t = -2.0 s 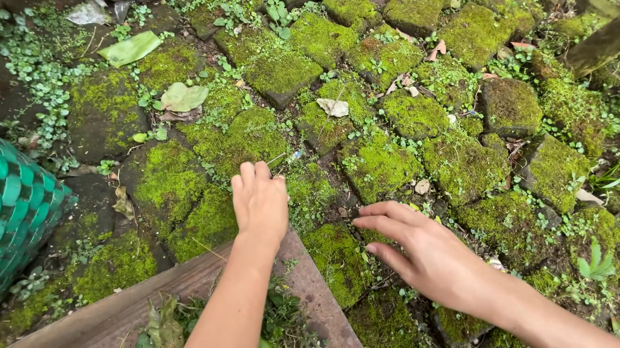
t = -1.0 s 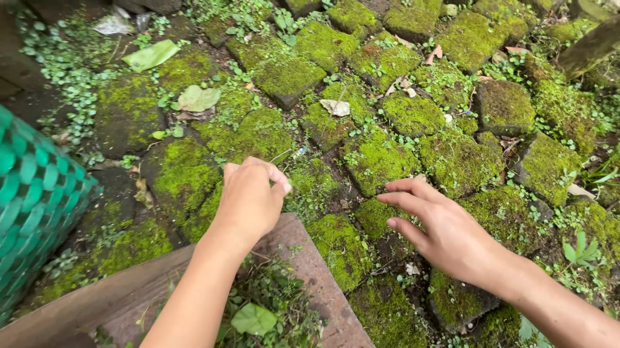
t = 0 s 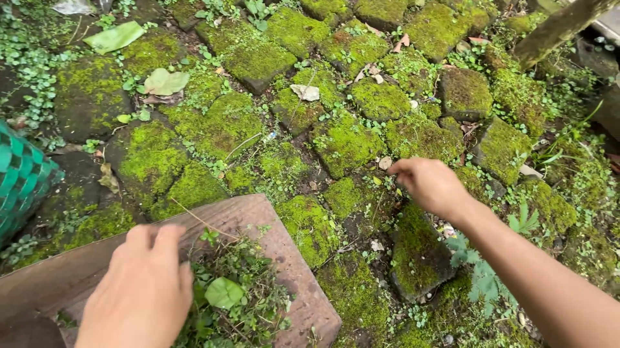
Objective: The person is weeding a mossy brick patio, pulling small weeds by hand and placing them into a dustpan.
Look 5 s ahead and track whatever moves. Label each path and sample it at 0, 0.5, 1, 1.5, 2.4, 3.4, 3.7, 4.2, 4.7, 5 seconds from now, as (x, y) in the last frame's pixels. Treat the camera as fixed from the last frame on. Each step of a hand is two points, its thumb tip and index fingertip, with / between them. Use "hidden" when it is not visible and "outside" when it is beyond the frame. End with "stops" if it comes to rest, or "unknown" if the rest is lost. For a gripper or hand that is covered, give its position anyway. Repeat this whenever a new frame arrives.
left hand: (185, 280)/(174, 238) (263, 237)/(260, 213) (260, 248)/(259, 221) (258, 251)/(259, 223) (250, 254)/(245, 225) (254, 258)/(245, 236) (253, 263)/(248, 238) (252, 276)/(248, 248) (256, 276)/(247, 260) (279, 278)/(273, 268)
right hand: (398, 177)/(390, 171) (389, 174)/(398, 183) (340, 215)/(333, 213) (335, 218)/(334, 214) (298, 275)/(296, 270) (394, 265)/(390, 261) (390, 257)/(393, 258) (346, 296)/(320, 248) (431, 244)/(427, 235) (443, 252)/(444, 254)

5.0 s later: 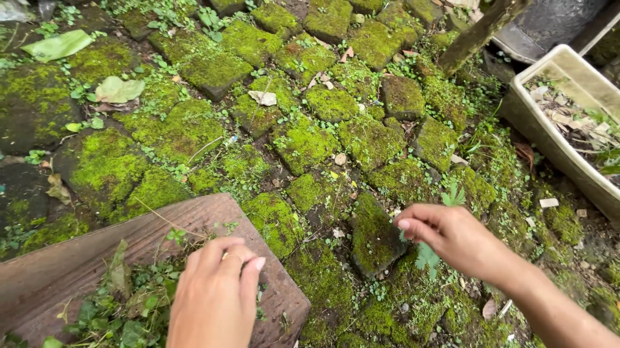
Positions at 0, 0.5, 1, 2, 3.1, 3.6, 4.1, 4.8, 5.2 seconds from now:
brown dustpan with long wooden handle: (145, 285) (145, 285) (145, 285) (201, 272) hidden hidden hidden hidden hidden
pile of pulled green weeds: (155, 304) (155, 304) (155, 304) (218, 266) hidden hidden hidden hidden hidden
left hand: (255, 262)/(249, 254) (199, 266)/(177, 222) unknown
right hand: (397, 223)/(399, 227) (335, 243)/(326, 232) outside unknown

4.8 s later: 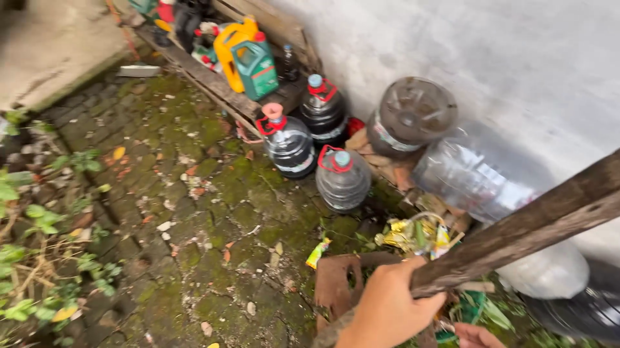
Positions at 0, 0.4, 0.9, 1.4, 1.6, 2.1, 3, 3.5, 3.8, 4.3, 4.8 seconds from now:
brown dustpan with long wooden handle: (363, 304) (369, 291) (387, 289) (396, 287) (398, 285) (402, 280) (400, 271) (403, 271) (407, 275) (407, 271) (412, 269)
pile of pulled green weeds: hidden hidden hidden hidden (418, 313) (404, 296) (396, 282) (398, 287) (405, 289) (421, 285) (445, 278)
left hand: (442, 293)/(433, 275) (460, 272)/(443, 257) (471, 252)/(452, 238) (472, 239)/(450, 227) (467, 228)/(447, 220) (461, 220)/(443, 211) (464, 208)/(444, 201) (486, 231)/(465, 207) (487, 235)/(467, 216) (484, 234)/(467, 218) (484, 230)/(466, 214)
right hand: (460, 338)/(457, 322) (455, 337)/(451, 321) (463, 340)/(461, 329) outside/(460, 344) outside/(461, 343) (494, 311)/(493, 304) (509, 301)/(506, 292) (510, 310)/(509, 301) (520, 325)/(517, 315) outside outside

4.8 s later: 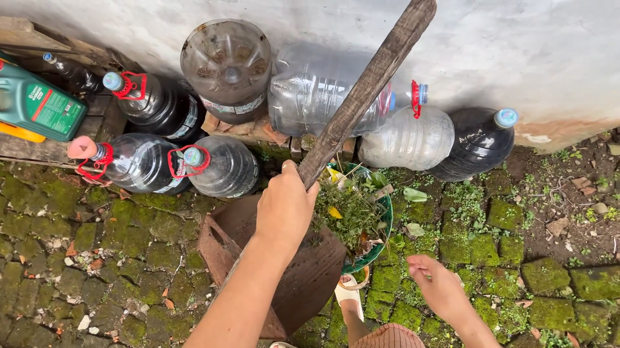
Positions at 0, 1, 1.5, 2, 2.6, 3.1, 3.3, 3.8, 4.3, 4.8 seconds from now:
brown dustpan with long wooden handle: (274, 266) (291, 260) (300, 263) (320, 289) (325, 328) outside outside outside outside outside
left hand: (315, 185)/(293, 177) (315, 186)/(294, 182) (311, 204)/(292, 200) (329, 252)/(316, 241) outside/(352, 341) outside/(387, 345) outside outside outside (585, 293)/(576, 295)
right hand: (412, 270)/(410, 260) (405, 275)/(403, 266) (403, 286)/(398, 276) (351, 306)/(350, 287) outside/(379, 345) outside outside outside outside outside

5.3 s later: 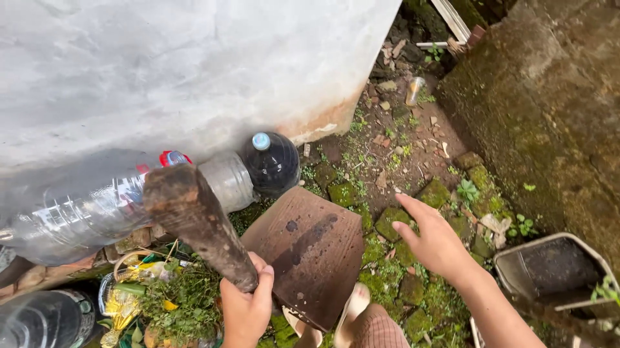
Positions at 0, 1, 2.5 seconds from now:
brown dustpan with long wooden handle: (302, 253) (350, 197) (387, 268)
left hand: (268, 269)/(263, 274) (339, 223)/(339, 231) (449, 312)/(461, 314)
right hand: (397, 225)/(402, 194) (406, 97)/(389, 84) (381, 125)/(357, 130)

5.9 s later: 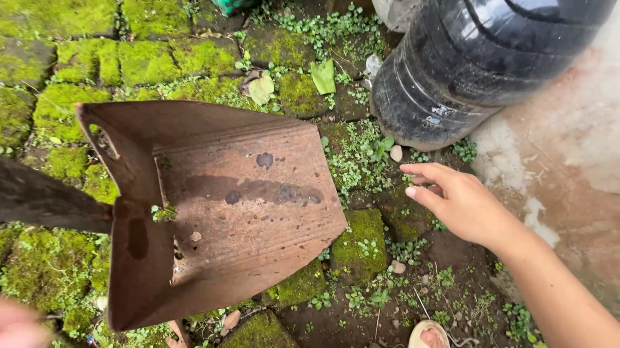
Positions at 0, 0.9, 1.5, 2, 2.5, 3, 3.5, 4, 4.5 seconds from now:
small green weed sprig: (380, 298) (380, 298) (380, 298) (380, 298) (380, 298) (391, 268) (404, 235) hidden hidden
right hand: (410, 192)/(405, 166) (443, 215)/(440, 199) (432, 226)/(430, 212) (435, 236)/(432, 231) (380, 289)/(386, 286) (384, 297)/(384, 296) (407, 246)/(409, 249) (384, 208)/(380, 201) (386, 157)/(376, 147)

